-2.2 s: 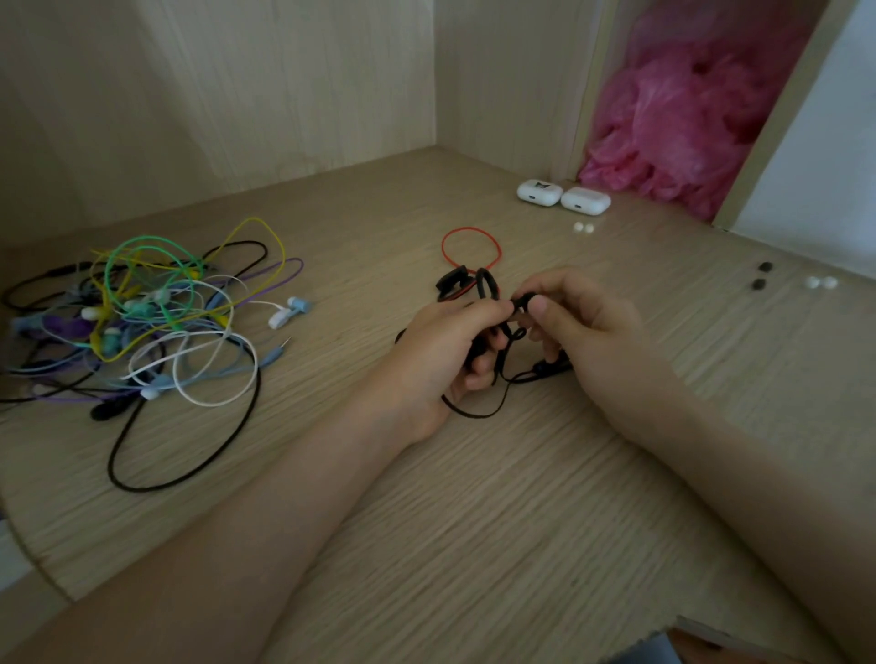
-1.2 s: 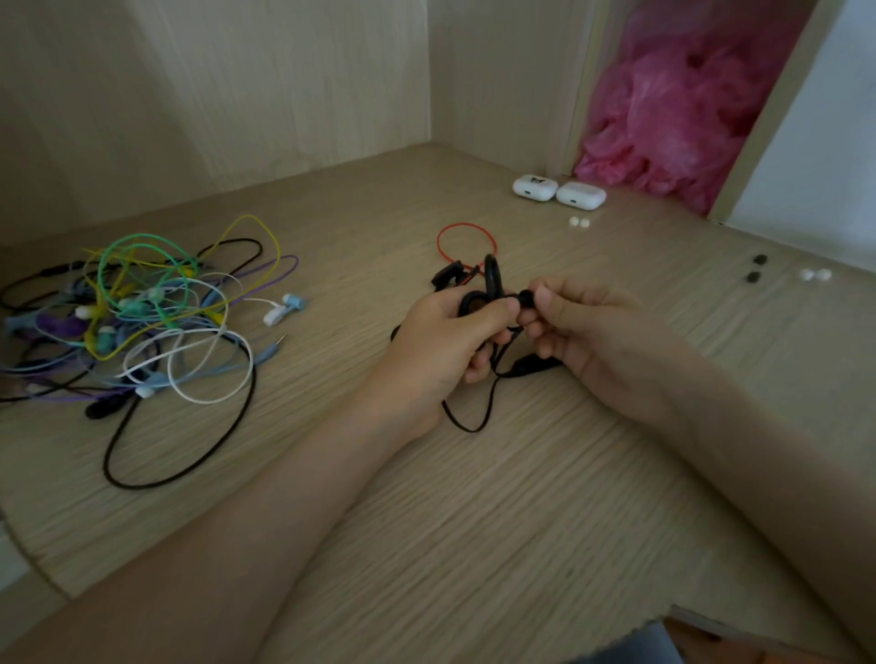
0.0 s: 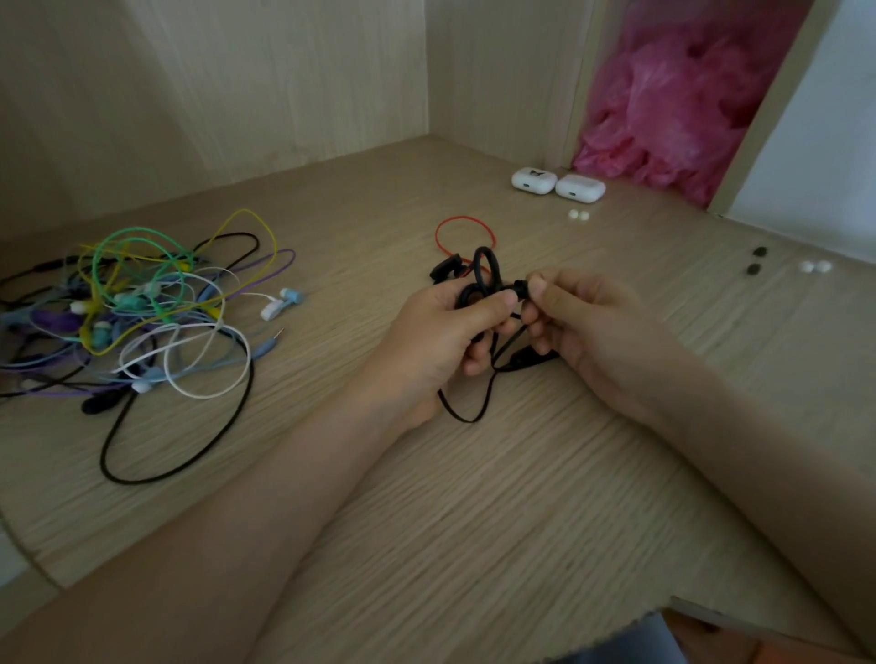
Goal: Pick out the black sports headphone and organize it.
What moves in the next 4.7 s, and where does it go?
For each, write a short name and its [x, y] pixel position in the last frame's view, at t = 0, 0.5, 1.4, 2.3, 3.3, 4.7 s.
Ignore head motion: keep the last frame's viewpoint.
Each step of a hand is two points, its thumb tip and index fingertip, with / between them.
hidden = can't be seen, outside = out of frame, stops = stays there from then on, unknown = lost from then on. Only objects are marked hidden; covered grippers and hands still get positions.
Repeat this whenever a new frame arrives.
black silicone ear tip: [521, 289] [514, 298] [503, 295] [519, 284] [515, 288] [512, 289]
left hand: [512, 300]/[515, 301] [503, 305]/[504, 320] [491, 298]/[498, 304] [499, 292]/[507, 311] stops
right hand: [526, 280]/[516, 295] [516, 290]/[510, 301] [506, 293]/[503, 290] [517, 281]/[509, 290] stops

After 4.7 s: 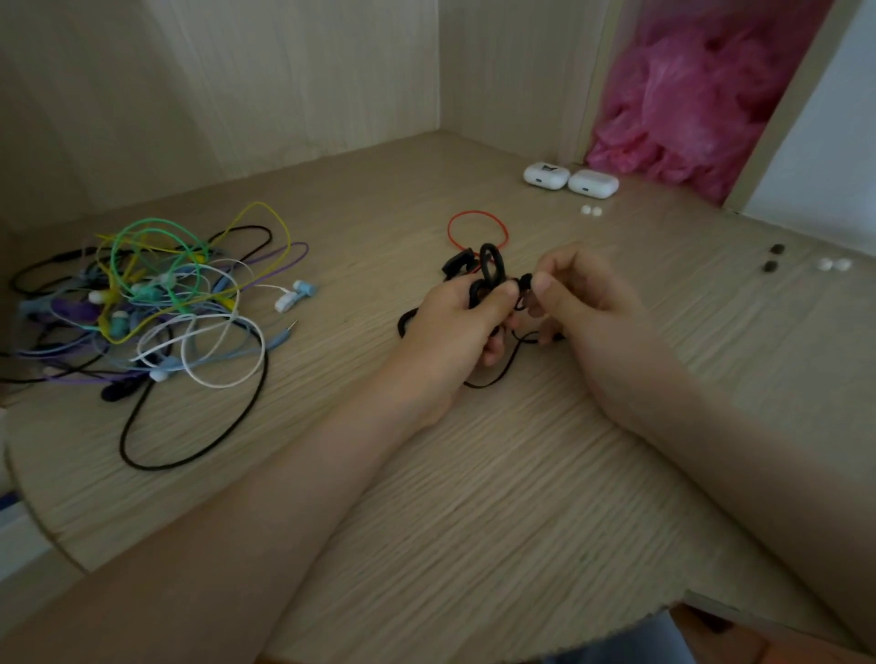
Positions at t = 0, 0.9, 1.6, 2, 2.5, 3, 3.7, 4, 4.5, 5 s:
right hand: [529, 276]/[531, 283] [532, 276]/[518, 271] [524, 281]/[502, 271] [520, 282]/[514, 277] [531, 282]/[523, 285] [539, 275]/[529, 280] [531, 284]/[532, 276] [536, 283]/[528, 275] [539, 281]/[535, 282] [535, 280]/[524, 287]

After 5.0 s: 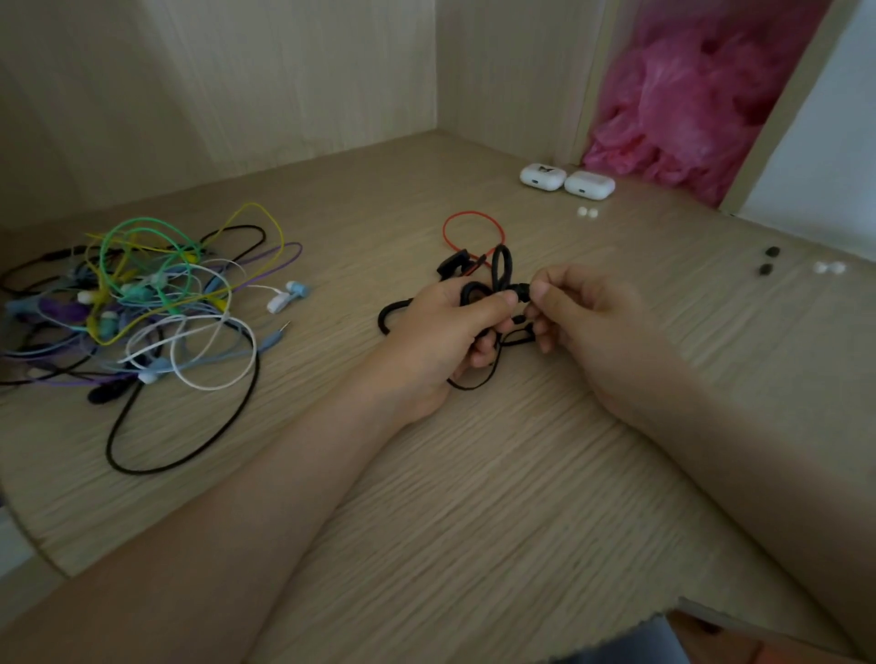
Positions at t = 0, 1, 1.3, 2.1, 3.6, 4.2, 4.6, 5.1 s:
left hand: [512, 301]/[512, 310] [501, 292]/[522, 296] [512, 294]/[518, 304] [510, 293]/[520, 299] [513, 291]/[500, 310] [505, 295]/[496, 311] [504, 292]/[498, 315] [508, 283]/[500, 306]

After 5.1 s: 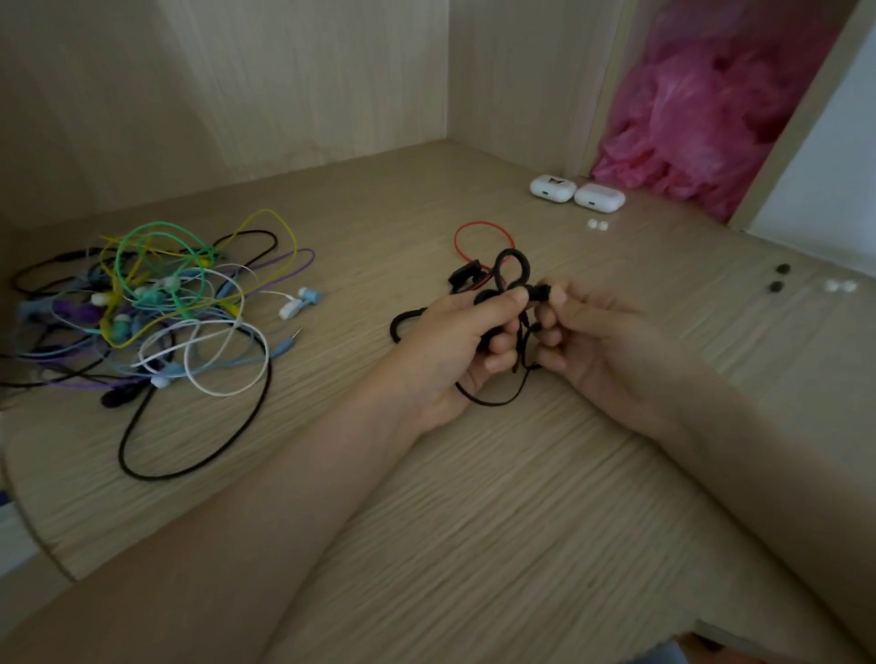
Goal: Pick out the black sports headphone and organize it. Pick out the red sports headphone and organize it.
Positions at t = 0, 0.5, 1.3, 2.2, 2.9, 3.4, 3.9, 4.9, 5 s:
black sports headphone: [508, 322] [505, 325] [501, 316] [520, 323] [354, 199] [209, 269] [270, 273] [254, 276] [254, 276]
red sports headphone: [471, 271] [471, 271] [471, 271] [471, 271] [471, 271] [471, 271] [471, 271] [476, 311] [477, 305]
left hand: [522, 296]/[515, 319] [520, 304]/[516, 320] [519, 296]/[525, 317] [546, 271]/[546, 295] [198, 123]/[191, 147] [171, 228]/[149, 181] [208, 220]/[211, 224] [303, 249]/[316, 248] [307, 258]/[315, 252]
right hand: [546, 292]/[540, 298] [538, 297]/[533, 302] [533, 299]/[543, 287] [494, 391]/[499, 258] [511, 193]/[500, 211] [201, 269]/[239, 257] [422, 296]/[394, 288] [498, 275]/[497, 273] [489, 266]/[480, 262]

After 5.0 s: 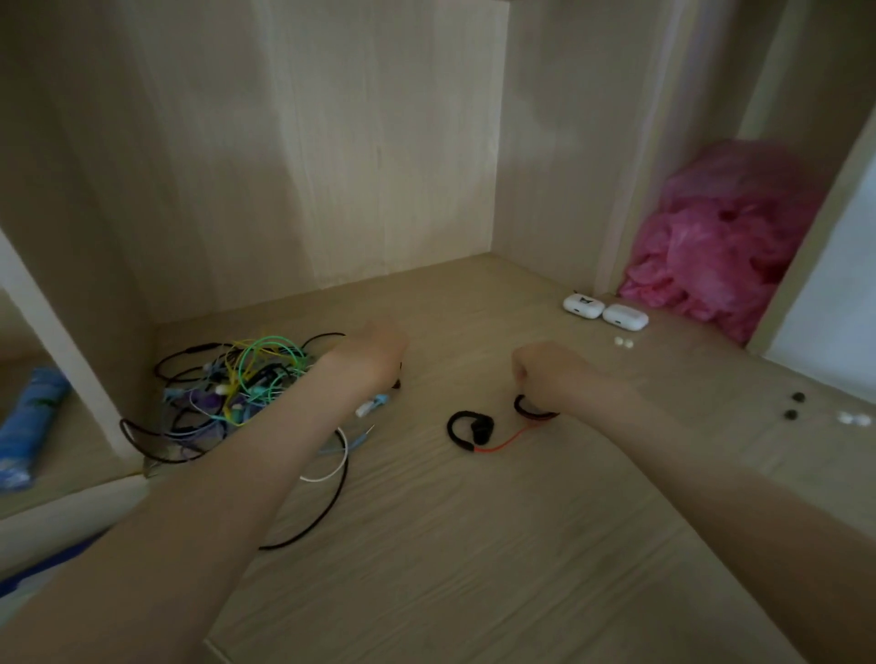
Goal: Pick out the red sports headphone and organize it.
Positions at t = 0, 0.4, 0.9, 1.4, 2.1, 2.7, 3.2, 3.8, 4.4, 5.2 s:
red sports headphone: [517, 418] [514, 403] [667, 393] [690, 383] [540, 403] [536, 390] [527, 397] [531, 403] [534, 412] [544, 426]
black silicone ear tip: [790, 413] [790, 413] hidden hidden hidden hidden hidden hidden [548, 386] [543, 395]
left hand: [380, 365]/[385, 358] [507, 363]/[506, 346] [652, 384]/[639, 380] [678, 378]/[663, 373] [524, 385]/[522, 390] [533, 401]/[545, 407] [518, 394]/[525, 402] [531, 403]/[537, 400] [530, 392]/[539, 416] [525, 382]/[540, 423]
right hand: [527, 380]/[520, 373] [502, 344]/[508, 353] [739, 379]/[724, 367] [795, 410]/[786, 402] [564, 362]/[558, 368] [540, 383]/[542, 376] [534, 402]/[532, 399] [541, 400]/[543, 395] [545, 389]/[546, 384] [544, 398]/[535, 396]

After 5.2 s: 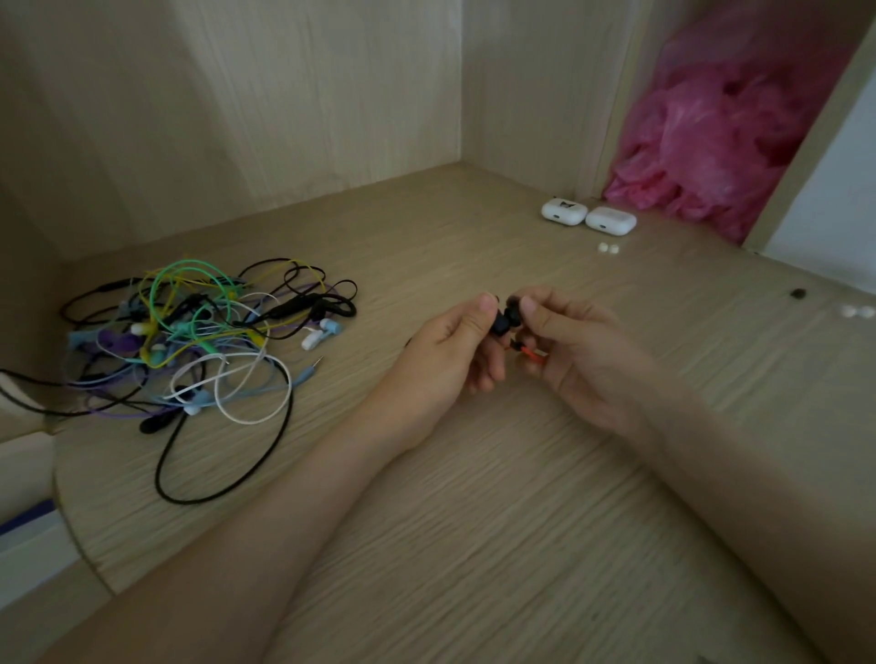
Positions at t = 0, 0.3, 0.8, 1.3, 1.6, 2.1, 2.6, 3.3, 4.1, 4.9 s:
red sports headphone: [506, 333] [506, 332] [499, 342] [497, 334] [493, 337] [469, 327] [447, 342] [526, 331] [670, 341] [520, 349]
black silicone ear tip: [513, 304] [516, 308] [510, 323] [506, 312] [501, 319] hidden hidden hidden hidden hidden
left hand: [492, 291]/[512, 339] [493, 291]/[510, 344] [490, 299]/[506, 348] [480, 293]/[507, 339] [478, 299]/[504, 341] [491, 297]/[482, 321] [437, 306]/[429, 315] [516, 266]/[518, 295] [702, 311]/[725, 284] [510, 294]/[530, 285]
right hand: [515, 308]/[505, 308] [518, 306]/[512, 311] [512, 311]/[511, 318] [511, 307]/[505, 305] [506, 324]/[498, 318] [508, 338]/[470, 308] [468, 328]/[450, 307] [544, 292]/[542, 286] [811, 297]/[800, 277] [543, 282]/[533, 283]

